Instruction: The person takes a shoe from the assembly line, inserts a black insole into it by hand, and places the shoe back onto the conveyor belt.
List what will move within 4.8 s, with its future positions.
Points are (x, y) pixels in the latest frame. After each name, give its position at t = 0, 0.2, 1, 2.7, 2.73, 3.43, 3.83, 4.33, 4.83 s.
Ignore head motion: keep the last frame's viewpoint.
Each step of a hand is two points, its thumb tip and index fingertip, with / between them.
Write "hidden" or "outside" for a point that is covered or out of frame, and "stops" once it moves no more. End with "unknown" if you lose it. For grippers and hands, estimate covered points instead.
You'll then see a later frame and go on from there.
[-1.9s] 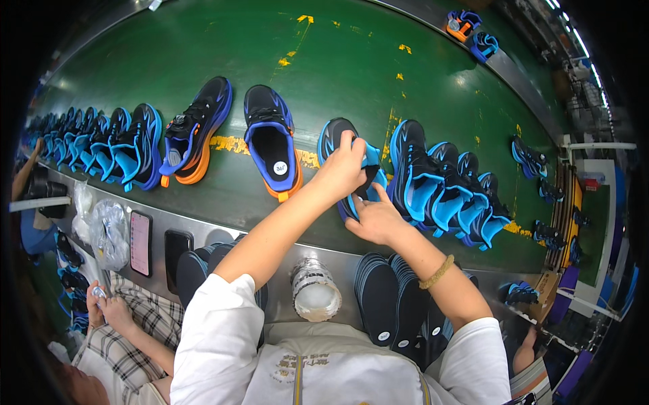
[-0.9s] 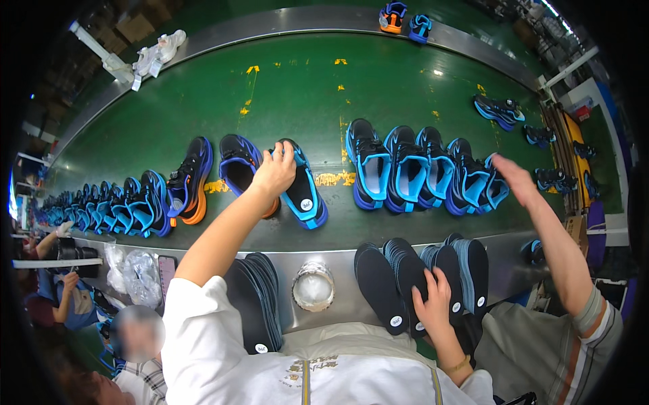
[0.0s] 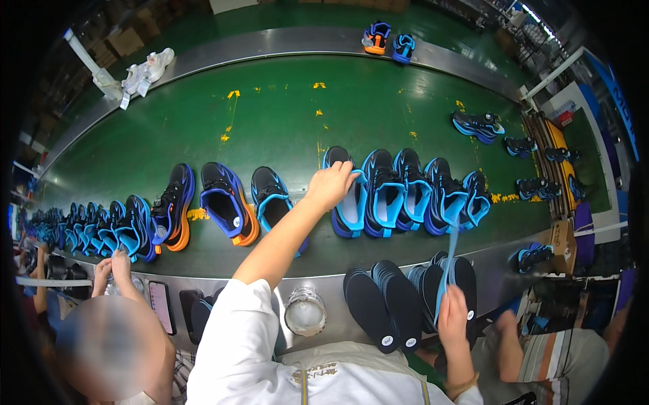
black and blue sneaker: (344, 192) (342, 213) (336, 217) (327, 222) (327, 223) (298, 213) stops
black and blue sneaker: (380, 192) (380, 192) (380, 192) (380, 192) (380, 192) (380, 192) (370, 194) (356, 215) (356, 212)
black insole with blue underside: (447, 271) (401, 255) (346, 224) (338, 236) (339, 236) (302, 221) stops
black insole with blue underside: hidden hidden hidden hidden hidden (385, 301) (403, 294) (375, 226) (366, 222)
left hand: (357, 180)/(349, 167) (346, 188)/(335, 185) (338, 193)/(324, 193) (332, 228)/(331, 218) (331, 232)/(331, 222) (254, 150)/(256, 155) (383, 184)/(375, 164) (360, 188)/(343, 202) (362, 189)/(348, 205)
right hand: (442, 298)/(444, 286) (412, 259)/(413, 259) (358, 246)/(360, 238) (361, 272)/(361, 264) (359, 274)/(359, 265) (387, 331)/(399, 310) (408, 324)/(424, 303) (389, 244)/(391, 243) (372, 245)/(379, 236)

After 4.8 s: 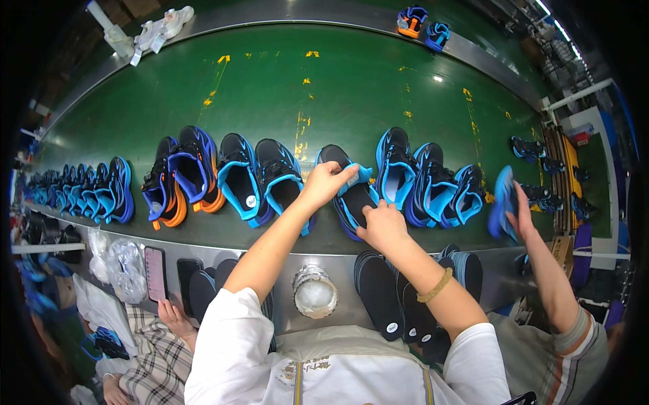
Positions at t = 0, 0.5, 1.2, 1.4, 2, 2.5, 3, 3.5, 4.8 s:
black and blue sneaker: (348, 190) (345, 192) (344, 192) (349, 194) (347, 196) (334, 190) stops
black and blue sneaker: (396, 170) (396, 170) (396, 170) (396, 170) (396, 170) (396, 170) (405, 175) (392, 192) (380, 194)
black insole with blue underside: hidden hidden hidden hidden hidden hidden (448, 298) (433, 239) (385, 204)
left hand: (358, 167)/(340, 182) (357, 171)/(339, 181) (353, 171)/(338, 181) (357, 169)/(340, 171) (350, 202)/(351, 193) (309, 142)/(305, 142) (406, 169)/(400, 157) (402, 167)/(380, 173) (399, 174)/(379, 185)
right hand: (361, 228)/(369, 219) (356, 212)/(358, 211) (354, 219)/(351, 210) (355, 215)/(350, 203) (375, 253)/(375, 245) (436, 273)/(442, 256) (446, 329)/(457, 310) (439, 235)/(439, 239) (390, 217)/(389, 212)

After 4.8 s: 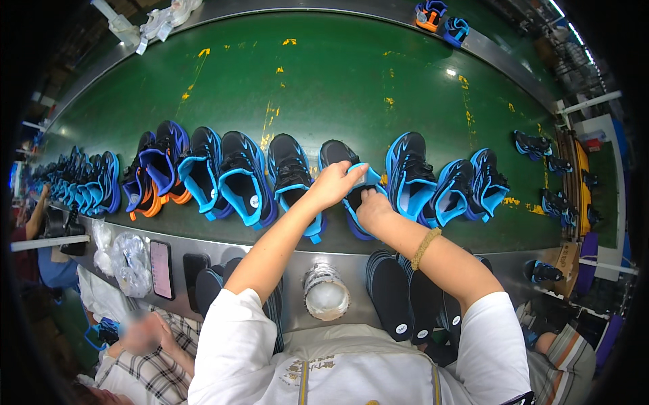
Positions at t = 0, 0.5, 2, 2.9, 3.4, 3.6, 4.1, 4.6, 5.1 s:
black and blue sneaker: (349, 188) (348, 189) (357, 195) (366, 203) stops
black and blue sneaker: (411, 179) (411, 179) (411, 179) (411, 179) (411, 179) (411, 179) (437, 191) (431, 195) (430, 196)
black insole with blue underside: (359, 199) (360, 205) (370, 207) hidden hidden hidden (385, 220) stops
black insole with blue underside: hidden hidden hidden hidden hidden (424, 290) (437, 293) (435, 203) (430, 199)
left hand: (365, 167)/(347, 179) (358, 173)/(359, 162) (352, 182)/(346, 181) (369, 233)/(369, 229) (380, 233)/(380, 228) (445, 216)/(434, 207) (449, 167)/(428, 167) (436, 169)/(415, 177) (440, 181)/(421, 182)
right hand: (364, 215)/(365, 208) (361, 236)/(372, 230) (379, 238)/(385, 228) (400, 261)/(407, 252) (401, 260)/(407, 249) (422, 291)/(431, 275) (438, 326)/(453, 311) (441, 226)/(441, 224) (431, 225)/(434, 219)

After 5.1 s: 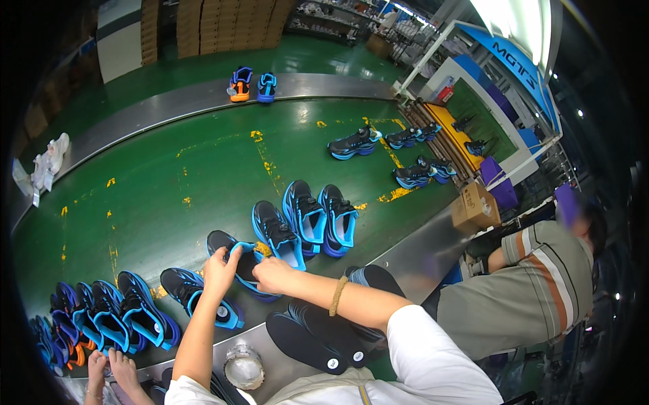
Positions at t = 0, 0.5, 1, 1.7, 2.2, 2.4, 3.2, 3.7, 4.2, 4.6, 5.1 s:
black and blue sneaker: (278, 236) (278, 236) (278, 236) (278, 236) (278, 236) (278, 236) (278, 236) (278, 236) (276, 248) (275, 250) (271, 250)
black insole with blue underside: hidden hidden hidden hidden hidden hidden (346, 306) (363, 307) (329, 277) (282, 251) (281, 253)
left hand: (239, 247)/(231, 257) (234, 244)/(229, 260) (235, 243)/(230, 259) (252, 252)/(238, 247) (230, 239)/(223, 241) (240, 252)/(231, 245) (217, 253)/(215, 255) (278, 243)/(264, 236) (276, 224)/(264, 235) (274, 226)/(262, 241) (276, 227)/(263, 241)
right hand: (264, 286)/(266, 279) (255, 277)/(257, 275) (261, 278)/(259, 274) (258, 277)/(257, 274) (261, 294)/(268, 282) (271, 290)/(269, 284) (341, 306)/(338, 291) (376, 334)/(380, 313) (344, 275)/(345, 276) (292, 263)/(294, 262) (299, 264)/(297, 263)

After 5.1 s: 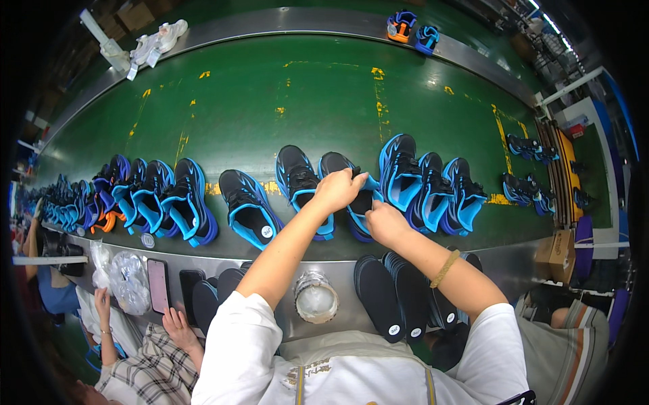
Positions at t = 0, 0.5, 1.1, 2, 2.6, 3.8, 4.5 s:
black and blue sneaker: (401, 173) (401, 173) (401, 173) (416, 180) (426, 187) (415, 180) (405, 196)
black insole with blue underside: hidden hidden hidden (398, 296) (394, 292) (455, 210) (413, 208)
left hand: (367, 175)/(347, 183) (367, 175)/(348, 184) (362, 184)/(365, 174) (351, 189)/(347, 186) (348, 154)/(355, 160) (429, 171)/(412, 166) (418, 180)/(398, 181)
right hand: (372, 223)/(371, 221) (365, 218)/(365, 212) (361, 229)/(364, 222) (424, 216)/(427, 200) (399, 331)/(416, 316) (467, 231)/(472, 231) (413, 221)/(420, 212)

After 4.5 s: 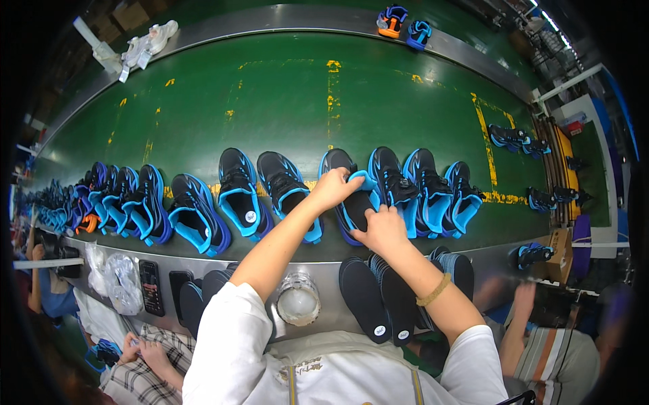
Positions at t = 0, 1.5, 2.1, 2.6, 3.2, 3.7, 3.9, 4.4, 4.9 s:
black and blue sneaker: (392, 189) (392, 189) (392, 189) (392, 194) (383, 199) stops
black insole with blue underside: hidden hidden hidden (418, 294) (433, 242) (392, 209) (391, 205) stops
left hand: (363, 177)/(345, 179) (354, 190)/(356, 180) (318, 176)/(317, 183) (409, 199)/(396, 188) (397, 171)/(380, 176) (393, 185)/(375, 177) (392, 187)/(376, 177) (392, 187)/(377, 177) (388, 182)/(390, 167)
right hand: (358, 224)/(367, 213) (362, 243)/(364, 230) (364, 252)/(365, 229) (412, 324)/(429, 304) (436, 241)/(439, 247) (395, 222)/(403, 215) (398, 229)/(401, 224) (388, 218)/(389, 214) (387, 218)/(388, 216)

